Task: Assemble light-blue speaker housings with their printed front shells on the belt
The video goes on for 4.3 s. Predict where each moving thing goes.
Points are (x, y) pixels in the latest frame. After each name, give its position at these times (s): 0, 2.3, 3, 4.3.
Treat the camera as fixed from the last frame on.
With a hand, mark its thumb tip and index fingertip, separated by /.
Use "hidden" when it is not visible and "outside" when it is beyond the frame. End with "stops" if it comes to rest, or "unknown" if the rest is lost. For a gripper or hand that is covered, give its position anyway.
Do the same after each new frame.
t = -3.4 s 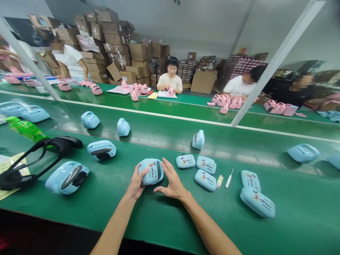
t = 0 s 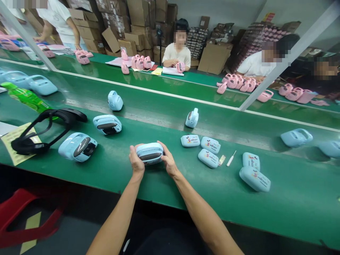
light-blue speaker with printed shell: (149, 153) (156, 150) (150, 150) (141, 170)
left hand: (131, 147)/(145, 148) (157, 156)/(147, 144) (152, 154)/(139, 137) (151, 156)/(152, 159)
right hand: (160, 157)/(157, 143) (172, 139)/(162, 140) (161, 155)/(161, 150) (142, 163)/(139, 160)

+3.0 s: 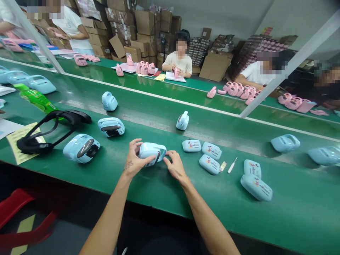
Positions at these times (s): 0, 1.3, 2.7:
light-blue speaker with printed shell: (152, 154) (147, 175) (156, 160)
left hand: (154, 158)/(141, 141) (152, 160)/(153, 163) (147, 160)/(149, 150)
right hand: (163, 159)/(163, 154) (144, 167)/(141, 164) (172, 145)/(161, 148)

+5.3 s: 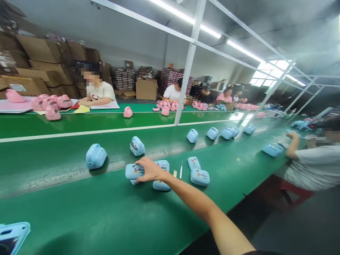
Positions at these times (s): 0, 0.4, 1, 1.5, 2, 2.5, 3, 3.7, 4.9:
light-blue speaker housing: hidden (36, 251) (70, 247) (72, 250) outside outside outside outside outside
Mickey-printed front shell: (134, 171) (128, 180) (118, 202) (114, 207) (80, 243) outside outside outside outside
right hand: (135, 184)/(133, 168) (136, 174)/(120, 184) (115, 204)/(117, 193) (114, 200)/(113, 196) outside/(75, 227) outside/(60, 251) outside/(68, 228) outside/(56, 251) outside

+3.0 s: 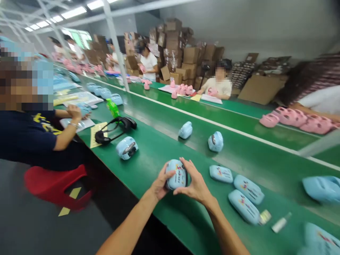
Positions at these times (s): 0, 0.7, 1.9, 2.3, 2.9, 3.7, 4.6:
light-blue speaker housing: (176, 175) (176, 175) (175, 177) (186, 169) (186, 174) (184, 167) (176, 159)
Mickey-printed front shell: (180, 176) (180, 177) (179, 179) (184, 173) (179, 185) (183, 174) (175, 163)
left hand: (176, 170)/(175, 163) (180, 173)/(173, 160) (179, 172)/(172, 164) (179, 173)/(175, 163) (175, 165)/(177, 168) (172, 153)/(179, 158) (173, 155)/(178, 155)
right hand: (174, 195)/(181, 159) (174, 197)/(176, 165) (172, 201)/(174, 168) (187, 176)/(194, 164) unknown

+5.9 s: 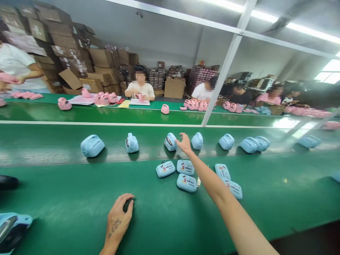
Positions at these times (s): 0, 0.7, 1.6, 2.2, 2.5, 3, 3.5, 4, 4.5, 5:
light-blue speaker housing: (197, 141) (171, 172) (120, 207) (124, 208) (125, 208) (128, 212) (128, 213) (129, 214) (132, 197) (138, 205)
Mickey-printed front shell: (166, 169) hidden (163, 170) (140, 198) (134, 203) (137, 210) (136, 214) (135, 215) (134, 203) hidden
left hand: (132, 200)/(135, 198) (161, 202)/(154, 180) (125, 204)/(118, 191) (131, 203)/(121, 190) (131, 202)/(126, 190) (128, 203)/(130, 195) (131, 205)/(126, 195) (131, 206)/(125, 198) (126, 204)/(115, 195) (117, 201)/(128, 202)
right hand: (179, 141)/(182, 136) (170, 160)/(168, 150) (164, 177)/(163, 168) (130, 215)/(132, 190) (132, 212)/(132, 191) (134, 240)/(126, 196) (135, 242)/(127, 197) (132, 247)/(123, 203) (142, 194)/(134, 193) (143, 196)/(140, 190)

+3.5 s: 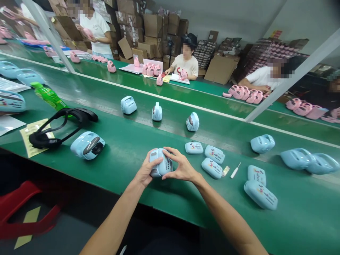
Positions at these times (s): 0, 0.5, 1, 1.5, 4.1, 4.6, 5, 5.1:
light-blue speaker housing: (192, 122) (192, 122) (192, 122) (192, 122) (212, 123) (215, 123) (212, 124) (212, 124)
light-blue speaker housing: (160, 162) (160, 163) (162, 154) (165, 160) (138, 103) stops
light-blue speaker housing: (262, 144) (262, 144) (262, 144) (262, 144) (262, 144) (262, 144) (240, 130) (244, 134)
Mickey-printed front shell: (166, 165) (166, 166) (164, 158) hidden hidden hidden hidden hidden
left hand: (163, 158)/(158, 150) (164, 158)/(158, 152) (160, 156)/(151, 147) (153, 151)/(159, 155) unknown
right hand: (162, 182)/(161, 151) (160, 184)/(158, 154) (171, 155)/(163, 152) (170, 156)/(167, 152) (217, 117)/(219, 116) (216, 122)/(219, 117) (246, 125)/(251, 123) (245, 124)/(249, 124)

